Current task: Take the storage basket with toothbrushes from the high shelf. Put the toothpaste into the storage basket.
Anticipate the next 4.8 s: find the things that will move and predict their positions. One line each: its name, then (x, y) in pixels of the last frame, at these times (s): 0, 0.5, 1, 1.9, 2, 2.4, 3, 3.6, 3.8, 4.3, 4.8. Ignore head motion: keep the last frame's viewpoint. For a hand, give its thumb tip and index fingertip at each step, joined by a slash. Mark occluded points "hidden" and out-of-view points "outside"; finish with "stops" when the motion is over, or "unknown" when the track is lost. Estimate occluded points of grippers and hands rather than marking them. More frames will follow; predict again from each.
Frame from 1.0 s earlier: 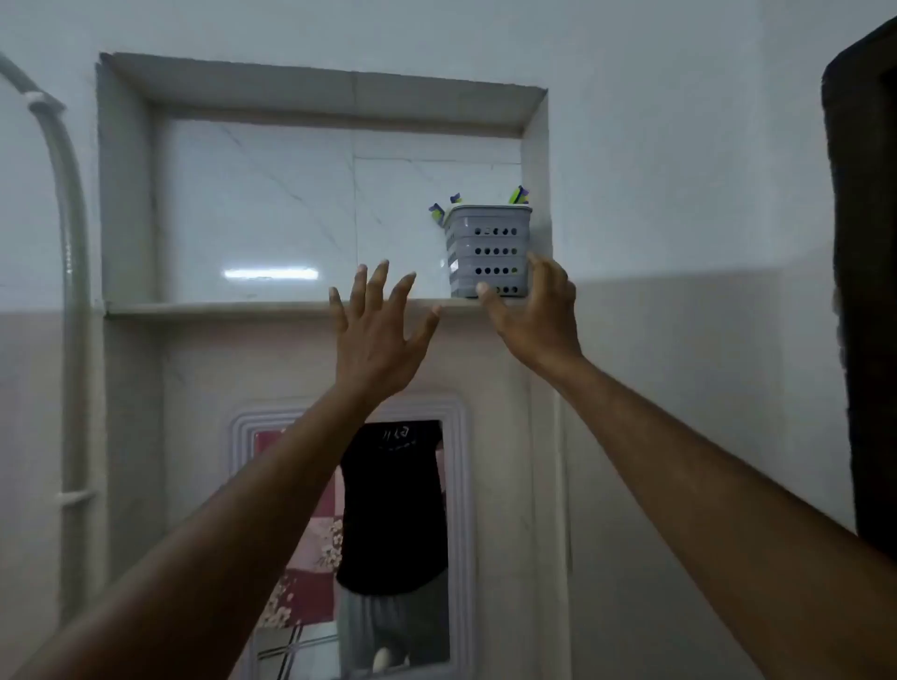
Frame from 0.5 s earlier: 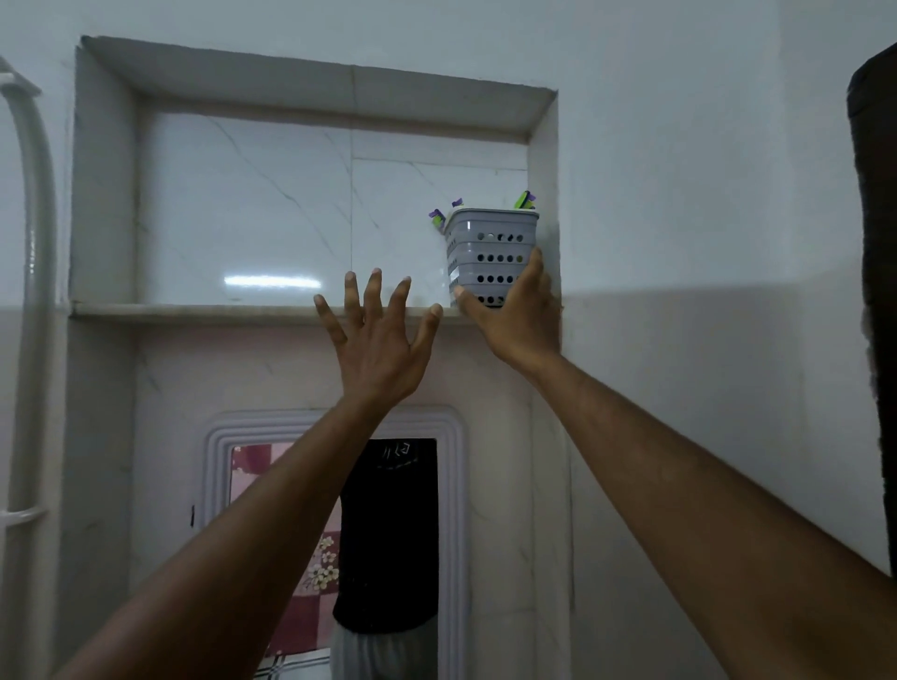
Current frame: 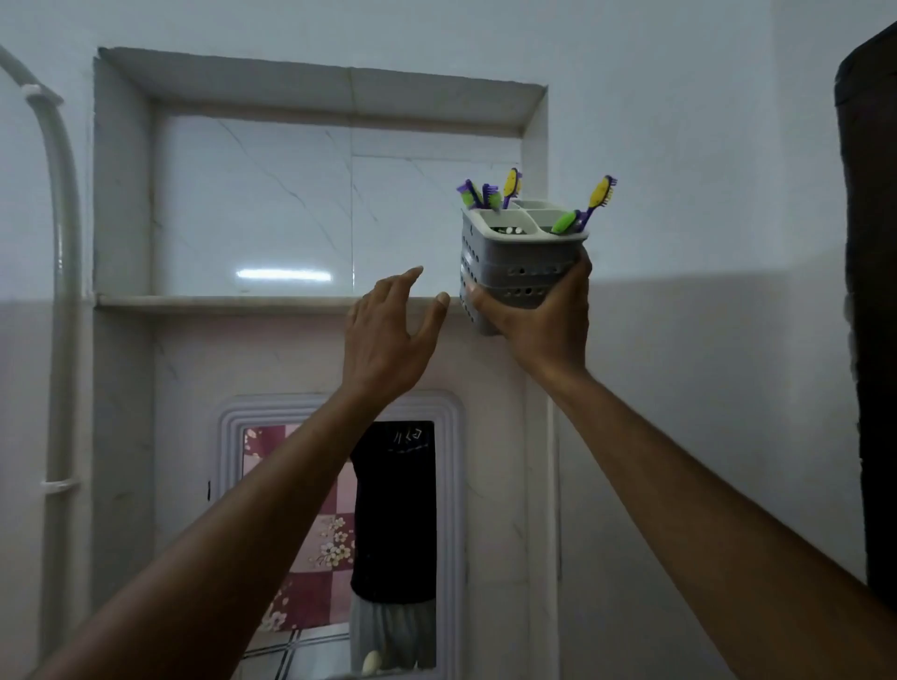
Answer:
gray perforated toothbrush basket: (520, 266) (499, 500) outside outside outside outside outside outside outside outside outside
left hand: (441, 296)/(416, 265) (433, 507)/(415, 473) outside outside outside outside outside outside outside outside outside
right hand: (469, 283)/(567, 242) (446, 524)/(542, 466) outside outside outside outside outside outside outside outside outside

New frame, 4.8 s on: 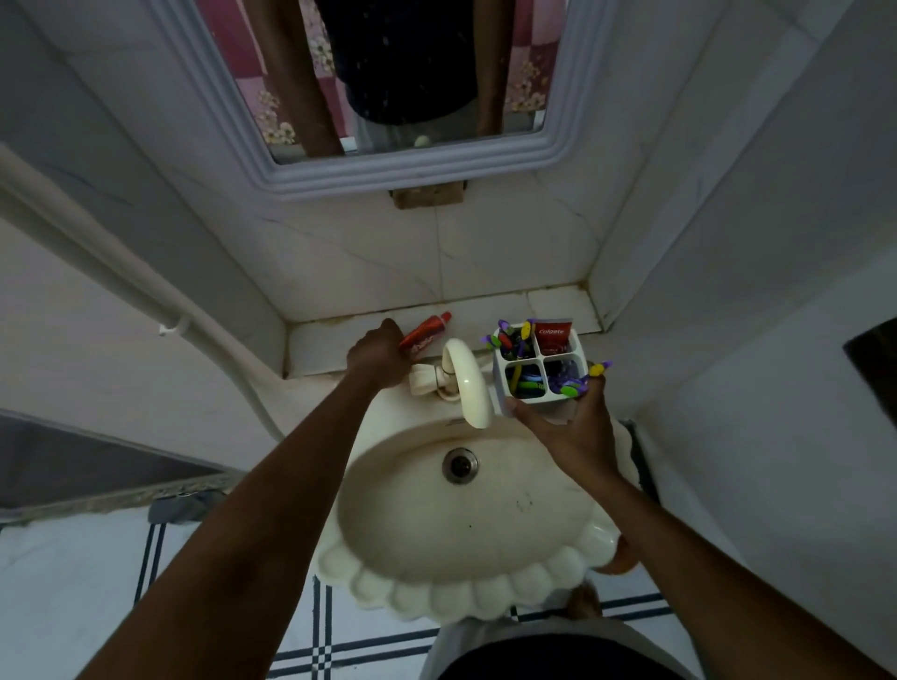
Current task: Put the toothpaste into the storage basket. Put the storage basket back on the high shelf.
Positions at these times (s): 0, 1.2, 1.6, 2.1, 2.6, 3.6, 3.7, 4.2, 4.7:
gray perforated toothbrush basket: (540, 369) (558, 374) (557, 372) (564, 372) (783, 184) hidden hidden hidden hidden
red and purple toothpaste tube with white cap: (552, 339) (586, 350) (588, 352) (597, 342) outside hidden hidden hidden hidden
orange-red toothpaste tube: (416, 336) (569, 393) (554, 387) (555, 361) (890, 17) hidden hidden hidden hidden
left hand: (411, 353)/(392, 340) (540, 358)/(535, 360) (518, 354)/(523, 350) (491, 334)/(482, 321) (604, 154)/(551, 89) unknown
right hand: (507, 401)/(568, 366) (529, 409)/(580, 362) (526, 418)/(588, 357) (525, 390)/(597, 342) (761, 151)/(872, 66) unknown

